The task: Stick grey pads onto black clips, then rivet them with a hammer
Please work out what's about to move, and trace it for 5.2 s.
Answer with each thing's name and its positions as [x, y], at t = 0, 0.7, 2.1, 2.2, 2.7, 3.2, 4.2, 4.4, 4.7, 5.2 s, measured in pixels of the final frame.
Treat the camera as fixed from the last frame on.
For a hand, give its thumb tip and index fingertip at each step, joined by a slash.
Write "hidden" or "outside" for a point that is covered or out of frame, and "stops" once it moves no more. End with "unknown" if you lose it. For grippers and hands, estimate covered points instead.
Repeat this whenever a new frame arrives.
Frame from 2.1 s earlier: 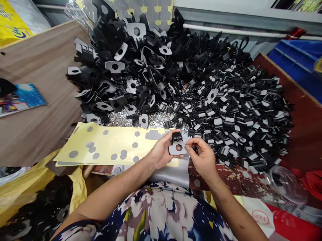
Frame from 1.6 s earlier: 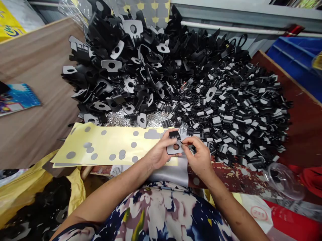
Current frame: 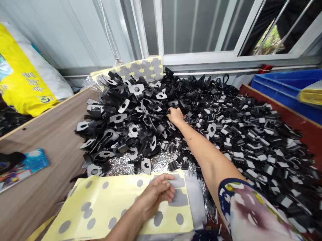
black plastic clip: hidden [172, 191] [179, 188] [178, 188] [179, 189] [177, 190] [175, 195] [168, 200] hidden hidden
grey adhesive pad: [179, 199] [179, 199] [181, 194] [181, 194] [182, 193] [180, 195] [178, 205] [166, 209] hidden hidden
left hand: [172, 181]/[173, 179] [173, 194]/[174, 187] [173, 178]/[178, 174] [173, 178]/[178, 174] [173, 179]/[177, 174] [176, 185]/[177, 174] [180, 206]/[177, 182] [168, 201]/[173, 177] [136, 127]/[134, 116] [170, 181]/[171, 180]
right hand: [168, 115]/[168, 111] [196, 199]/[187, 193] [192, 190]/[193, 192] [192, 190]/[193, 193] [191, 190]/[194, 192] [190, 191]/[191, 194] [184, 196]/[180, 194] [185, 173]/[182, 177] [182, 121]/[178, 119] [174, 116]/[175, 114]

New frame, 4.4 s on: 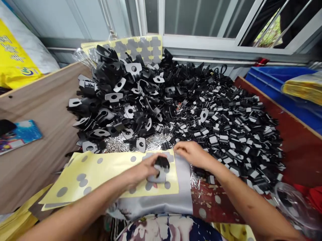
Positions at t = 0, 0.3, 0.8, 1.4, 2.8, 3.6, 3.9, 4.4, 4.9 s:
black plastic clip: hidden hidden hidden hidden [167, 187] [165, 189] [167, 186] [168, 183] [158, 165]
grey adhesive pad: [169, 157] [169, 157] [169, 157] [169, 157] [169, 157] [169, 157] [167, 158] [162, 155] [162, 171]
left hand: [160, 168]/[166, 151] [134, 99]/[132, 90] [162, 156]/[164, 155] [166, 160]/[165, 159] [164, 184]/[174, 172] [159, 194]/[176, 177] [165, 188]/[175, 170] [165, 187]/[170, 178] [152, 156]/[158, 151]
right hand: [177, 149]/[173, 152] [177, 106]/[174, 104] [170, 102]/[171, 100] [181, 109]/[179, 107] [173, 162]/[170, 162] [174, 158]/[171, 153] [179, 157]/[176, 153] [166, 161]/[161, 149] [170, 167]/[170, 159]

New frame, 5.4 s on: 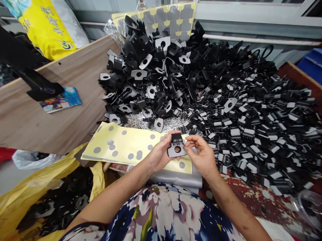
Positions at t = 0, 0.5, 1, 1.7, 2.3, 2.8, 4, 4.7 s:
black plastic clip: [177, 143] [177, 144] [173, 144] [178, 151] hidden hidden hidden hidden
black plastic clip: hidden hidden hidden hidden hidden hidden [161, 137] [173, 144]
grey adhesive pad: [177, 150] [177, 151] [176, 152] [180, 158] hidden hidden hidden hidden
grey adhesive pad: [168, 139] [168, 139] [168, 139] [168, 139] [168, 139] [168, 139] [177, 163] [175, 152]
left hand: [172, 134]/[180, 133] [174, 135]/[180, 133] [179, 147]/[174, 136] [179, 162]/[180, 139] [178, 133]/[180, 133] [183, 152]/[184, 150] [165, 138]/[162, 129] [168, 136]/[174, 134]
right hand: [185, 147]/[186, 140] [186, 148]/[186, 142] [183, 151]/[179, 144] [186, 151]/[183, 148] [202, 87]/[200, 84] [202, 85]/[201, 84] [190, 160]/[186, 161] [184, 147]/[184, 145]

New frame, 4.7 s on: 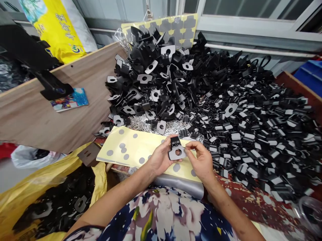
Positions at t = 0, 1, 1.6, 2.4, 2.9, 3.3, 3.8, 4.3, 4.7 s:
black plastic clip: [176, 146] [171, 148] [182, 158] hidden hidden hidden hidden hidden hidden
grey adhesive pad: [178, 153] [173, 157] [183, 165] hidden hidden hidden hidden hidden hidden
yellow backing sheet with grey dots: [144, 151] [144, 151] [144, 151] [156, 153] [156, 151] [154, 152] [158, 150] stops
left hand: [171, 138]/[177, 136] [179, 149]/[170, 140] [182, 173]/[182, 145] [119, 159]/[131, 153] [120, 149]/[126, 146] [141, 146]/[142, 145] [152, 159]/[155, 158] [155, 153]/[157, 148] [146, 141]/[149, 137]
right hand: [186, 149]/[186, 147] [180, 154]/[175, 145] [188, 155]/[185, 153] [172, 173]/[172, 159] [175, 169]/[172, 164] [176, 164]/[174, 164] stops

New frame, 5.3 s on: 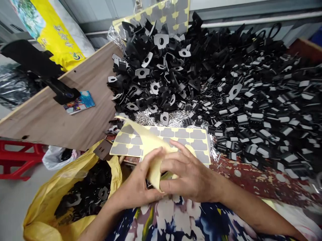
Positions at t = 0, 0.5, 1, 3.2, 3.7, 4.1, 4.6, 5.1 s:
yellow backing sheet with grey dots: [152, 151] [190, 163] outside hidden hidden hidden hidden hidden
yellow sheet full of grey pads: [164, 142] [164, 142] [177, 142] [182, 131] outside [158, 2] [156, 12] [156, 12]
black clip with grey pad: hidden hidden hidden hidden [171, 134] [171, 134] [171, 134] [162, 135]
left hand: [167, 183]/[160, 148] [176, 166]/[179, 140] [185, 159]/[185, 146] [177, 94]/[182, 92] outside unknown
right hand: [166, 176]/[164, 181] [203, 170]/[202, 149] outside [222, 161]/[217, 155] [216, 153]/[212, 150] [215, 151]/[211, 150] [213, 150]/[207, 147] [196, 123]/[192, 118]

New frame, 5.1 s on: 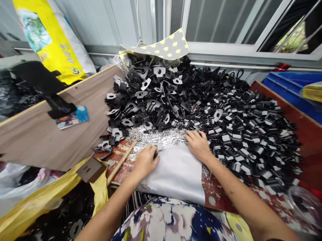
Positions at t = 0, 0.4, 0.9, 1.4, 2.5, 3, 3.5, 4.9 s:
left hand: [158, 156]/[157, 153] [173, 134]/[181, 130] [162, 126]/[166, 122] [171, 131]/[173, 127] [170, 130]/[168, 129] stops
right hand: [187, 141]/[184, 137] [175, 124]/[174, 117] [195, 119]/[197, 118] [197, 121]/[195, 123] [185, 115]/[186, 113] unknown

